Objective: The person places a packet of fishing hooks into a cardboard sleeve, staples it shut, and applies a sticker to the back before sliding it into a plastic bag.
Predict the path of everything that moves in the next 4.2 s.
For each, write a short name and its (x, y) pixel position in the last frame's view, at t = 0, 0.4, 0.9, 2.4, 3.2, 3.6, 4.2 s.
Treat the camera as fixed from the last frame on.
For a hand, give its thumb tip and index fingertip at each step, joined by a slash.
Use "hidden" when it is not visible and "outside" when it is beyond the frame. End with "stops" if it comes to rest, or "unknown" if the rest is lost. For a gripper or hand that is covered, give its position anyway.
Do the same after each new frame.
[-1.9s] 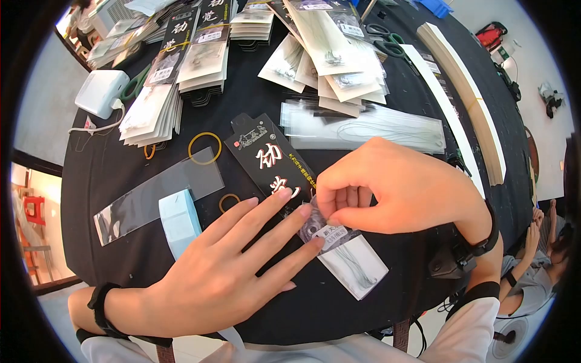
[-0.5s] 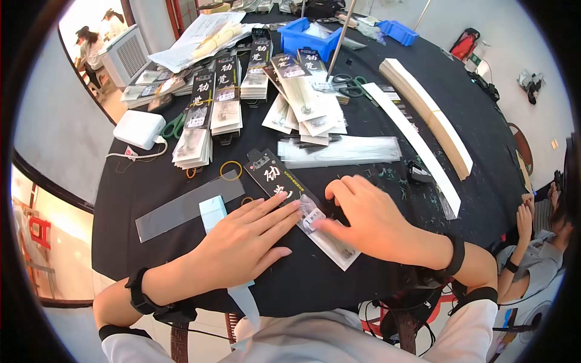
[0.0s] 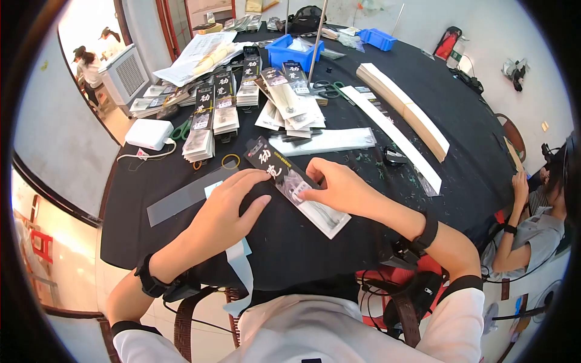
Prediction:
bagged fishing hook package with sticker: (296, 188) (287, 174) (277, 84) (279, 93) stops
black and white cardboard sleeve: (396, 136) (396, 136) (396, 136) (396, 136) (396, 136) (394, 139) (421, 132)
left hand: (265, 200)/(267, 176) (283, 194)/(279, 195) (267, 74)/(266, 82) (272, 121)/(274, 121) (308, 180)/(310, 175) (303, 179)/(305, 177) (314, 177)/(323, 168)
right hand: (301, 200)/(313, 183) (300, 188)/(306, 169) (391, 149)/(401, 101) (453, 147)/(442, 162) (429, 137)/(424, 135) (408, 154)/(419, 146) (430, 125)/(425, 127)

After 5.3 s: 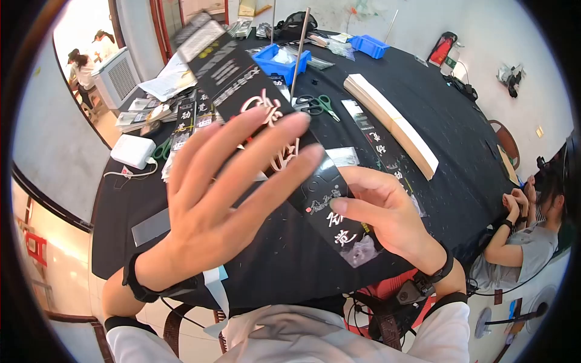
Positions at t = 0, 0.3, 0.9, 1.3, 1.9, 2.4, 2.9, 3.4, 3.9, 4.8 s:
black and white cardboard sleeve: (277, 141) (290, 170) (328, 208) (319, 192) (288, 211) (278, 218) (245, 217) (250, 216) stops
black and white cardboard sleeve: (383, 152) (383, 152) (383, 152) (383, 152) (383, 152) (383, 152) (386, 157) (392, 153) (389, 145) (353, 172)
left hand: (255, 186)/(294, 151) (273, 188)/(306, 158) (338, 217)/(327, 148) (294, 152)/(312, 154) (243, 135)/(244, 147) (219, 162)/(218, 158) (199, 172)/(198, 177) (191, 170)/(185, 165) (207, 181)/(201, 175) (343, 217)/(364, 154)
right hand: (333, 206)/(315, 181) (338, 218)/(312, 189) (332, 202)/(334, 181) (320, 181)/(317, 172) (303, 213)/(301, 204) (295, 226)/(298, 227) (394, 164)/(406, 161) (396, 162)/(401, 162) (403, 154)/(405, 151) (371, 200)/(358, 179)

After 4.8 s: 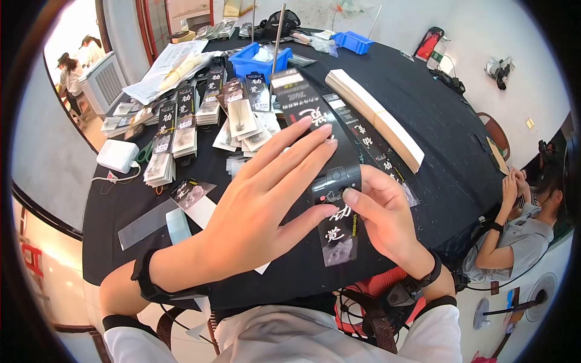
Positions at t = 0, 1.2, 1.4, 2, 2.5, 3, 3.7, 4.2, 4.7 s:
black and white cardboard sleeve: (205, 212) (205, 212) (205, 212) (205, 212) (205, 212) (205, 212) (205, 212) (200, 224) (200, 224)
black and white cardboard sleeve: (325, 165) (339, 183) (334, 194) (347, 244) (346, 240) (337, 178) (378, 143) stops
stack of clear hook packets: (238, 165) (238, 165) (238, 165) (238, 165) (238, 165) (238, 165) (273, 156) (264, 161) (275, 185)
left hand: (317, 213)/(334, 146) (315, 203)/(328, 164) (312, 201)/(318, 167) (318, 209)/(313, 206) (305, 213)/(291, 224) (239, 176)/(237, 137) (205, 221)/(196, 167) (208, 227)/(210, 212) (205, 219)/(208, 211)
right hand: (345, 194)/(332, 173) (339, 183)/(337, 133) (336, 182)/(329, 165) (320, 187)/(324, 193) (321, 181)/(317, 189) (362, 181)/(360, 183) (311, 156)/(313, 136) (291, 168)/(300, 156) (303, 193)/(311, 188)

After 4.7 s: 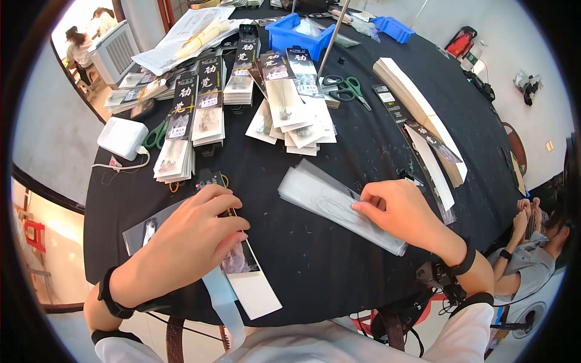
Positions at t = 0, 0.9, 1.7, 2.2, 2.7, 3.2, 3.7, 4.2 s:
left hand: (241, 240)/(244, 228) (297, 185)/(283, 169) (296, 167)/(290, 161) (291, 178)/(284, 167) (290, 164)/(287, 162) (293, 169)/(282, 164) (289, 175)/(277, 164) (308, 178)/(301, 180)
right hand: (358, 208)/(366, 202) (356, 175)/(354, 171) (349, 175)/(344, 164) (358, 170)/(354, 158) (359, 168)/(356, 166) (352, 171)/(347, 164) (359, 168)/(354, 162) (355, 172)/(352, 166)

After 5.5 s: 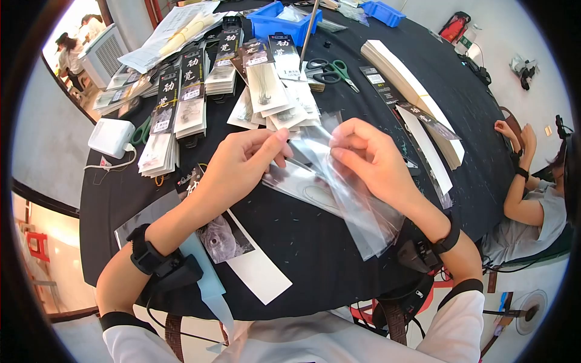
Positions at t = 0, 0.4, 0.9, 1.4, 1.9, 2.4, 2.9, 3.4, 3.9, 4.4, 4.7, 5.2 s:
stack of clear hook packets: (316, 191) (319, 190) (367, 261) stops
small bunch of clear hook packets: (347, 186) (354, 186) (352, 195) (359, 173) (327, 212) (329, 197) (318, 193) (327, 201) (275, 169) (278, 218) (307, 199) (328, 196)
left hand: (292, 154)/(284, 157) (289, 171)/(281, 158) (290, 162)/(285, 156) (346, 171)/(337, 99) (332, 220)/(339, 143) (383, 229)/(383, 158) (378, 219)/(380, 190) (376, 229)/(377, 211) (310, 170)/(340, 188) (267, 153)/(323, 151) (365, 232)/(373, 230) (366, 228)/(370, 227)
right hand: (338, 155)/(334, 145) (343, 154)/(335, 141) (339, 164)/(334, 159) (369, 153)/(353, 130) (331, 248)/(318, 188) (317, 238)/(308, 173) (284, 250)/(276, 212) (293, 243)/(287, 228) (291, 230)/(271, 231) (298, 239)/(284, 255) (285, 254)/(271, 210) (274, 260)/(272, 199)

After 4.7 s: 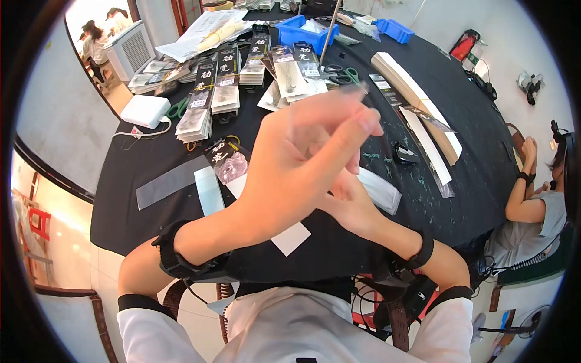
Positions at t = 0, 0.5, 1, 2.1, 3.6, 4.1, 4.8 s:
small bunch of clear hook packets: (325, 127) (339, 137) (328, 116) (320, 130) (313, 127) (296, 143) (295, 172)
left hand: (360, 113)/(369, 137) (365, 137)/(369, 148) (355, 111)/(360, 127) (352, 122)/(356, 133) (381, 104)/(367, 121) (320, 31)/(308, 87) (288, 69)/(312, 96)
right hand: (303, 189)/(294, 157) (291, 205)/(294, 155) (286, 190)/(303, 146) (282, 189)/(285, 166) (283, 194)/(298, 160) (279, 205)/(302, 166) (298, 175)/(281, 181)

